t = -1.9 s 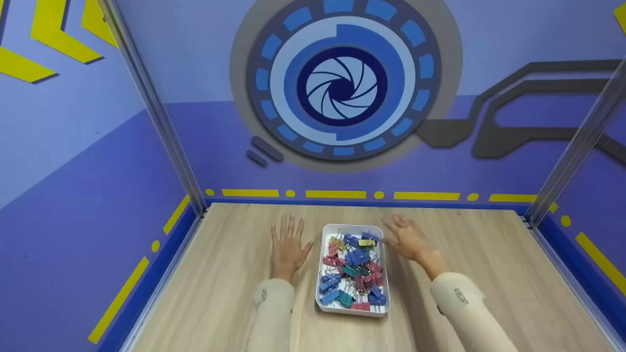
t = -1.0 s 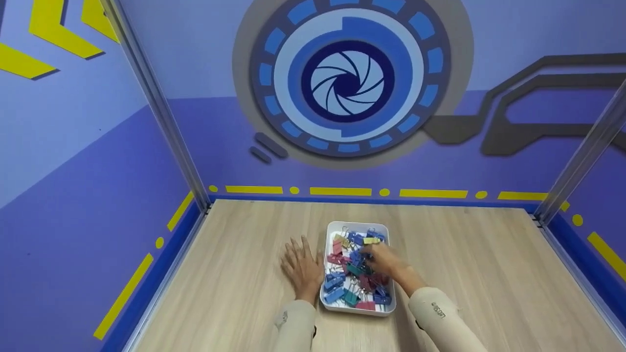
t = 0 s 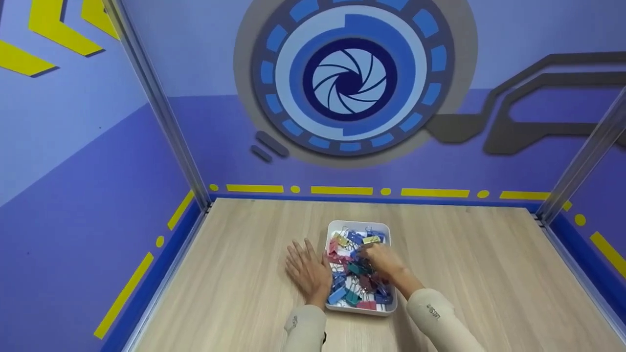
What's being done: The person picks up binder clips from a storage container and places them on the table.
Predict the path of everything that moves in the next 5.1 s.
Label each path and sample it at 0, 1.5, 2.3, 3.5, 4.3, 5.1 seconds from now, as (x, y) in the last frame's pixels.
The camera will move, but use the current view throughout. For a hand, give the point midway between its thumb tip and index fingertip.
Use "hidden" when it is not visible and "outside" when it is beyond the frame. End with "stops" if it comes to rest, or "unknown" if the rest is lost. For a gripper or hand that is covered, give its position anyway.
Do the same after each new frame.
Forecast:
blue binder clip: (358, 254) (410, 246) stops
pink binder clip: hidden hidden hidden (367, 257) (401, 234) (444, 267)
right hand: (368, 259) (416, 256) (368, 238) (371, 273) (400, 236) (446, 266)

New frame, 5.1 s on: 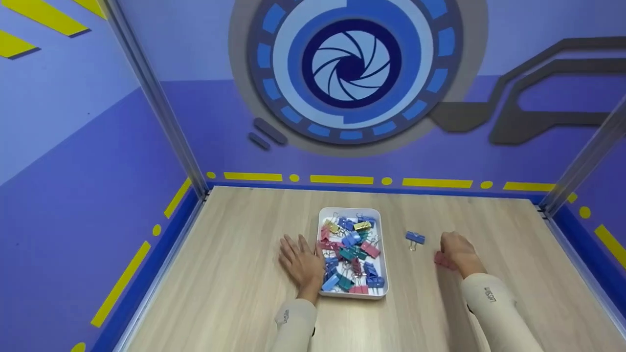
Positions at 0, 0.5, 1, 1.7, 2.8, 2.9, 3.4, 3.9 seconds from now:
pink binder clip: (444, 260) (429, 242) (426, 248) stops
pink binder clip: (370, 249) (370, 249) (370, 249) (366, 248) (365, 247) (367, 243) (450, 225) (457, 260)
right hand: (445, 258) (436, 247) unknown

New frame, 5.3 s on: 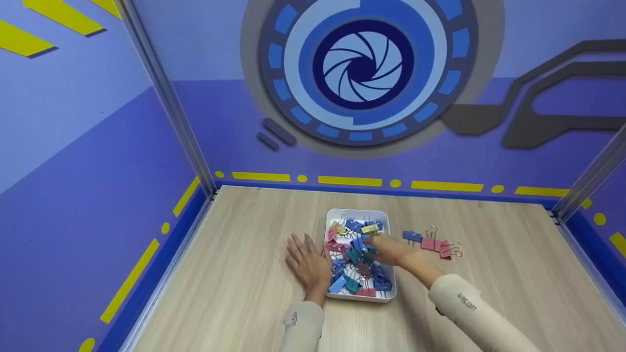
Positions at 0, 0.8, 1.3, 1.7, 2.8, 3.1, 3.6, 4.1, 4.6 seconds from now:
green binder clip: (368, 257) (362, 254) (374, 237) (407, 248) stops
green binder clip: (354, 255) (354, 255) (354, 255) (354, 255) (354, 255) (361, 259) (361, 255) (358, 243) (417, 241)
right hand: (369, 252) (368, 261) (377, 241) (408, 250) (371, 247) (364, 259) (367, 261) (367, 246) (421, 244)

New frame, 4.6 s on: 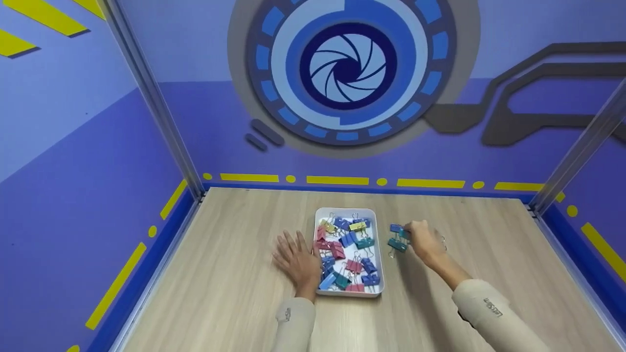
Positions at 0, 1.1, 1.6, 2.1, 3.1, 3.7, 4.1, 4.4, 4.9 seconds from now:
green binder clip: (403, 235) (403, 245) (407, 248) stops
green binder clip: (366, 242) (366, 242) (366, 242) (359, 244) (402, 231) (428, 258) (420, 253) (422, 252) (425, 251)
right hand: (408, 239) (409, 252) (368, 247) (365, 251) (405, 236) (434, 262) (429, 260) (423, 254) (374, 255)

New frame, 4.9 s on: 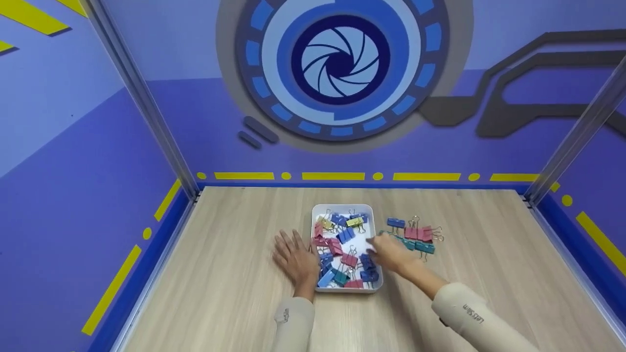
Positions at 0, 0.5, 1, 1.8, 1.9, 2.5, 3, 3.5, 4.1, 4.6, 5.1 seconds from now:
blue binder clip: (367, 262) (360, 259) (360, 251) (454, 256) (452, 259) (436, 249) stops
pink binder clip: (349, 260) (349, 260) (349, 260) (349, 260) (349, 260) (349, 260) (349, 260) (349, 260) (355, 260) (395, 222) (458, 247)
right hand: (371, 251) (365, 266) (365, 257) (456, 257) (455, 259) (437, 251) (421, 241) (355, 255) (360, 265) (395, 226) (466, 245)

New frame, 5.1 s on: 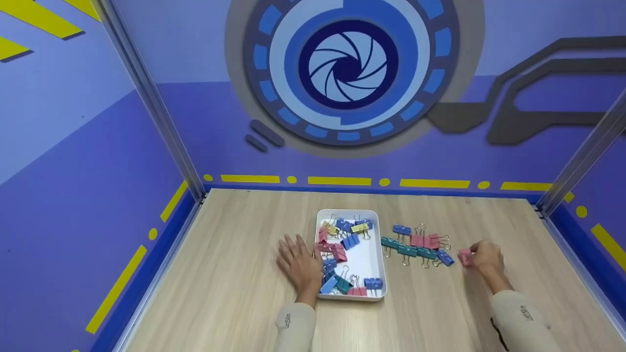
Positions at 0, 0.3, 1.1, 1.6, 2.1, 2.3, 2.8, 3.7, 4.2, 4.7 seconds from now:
pink binder clip: (466, 257) (454, 254) stops
blue binder clip: (373, 283) (373, 283) (373, 283) (367, 282) (372, 265) (390, 255) (401, 268) (405, 264) stops
blue binder clip: (350, 242) (350, 242) (350, 242) (350, 242) (350, 242) (350, 242) (350, 242) (350, 242) (350, 242) (362, 264)
right hand: (474, 255) (460, 252) (380, 250) (369, 290) (369, 266) (390, 257) (405, 271) (391, 253) (350, 239) (361, 263)

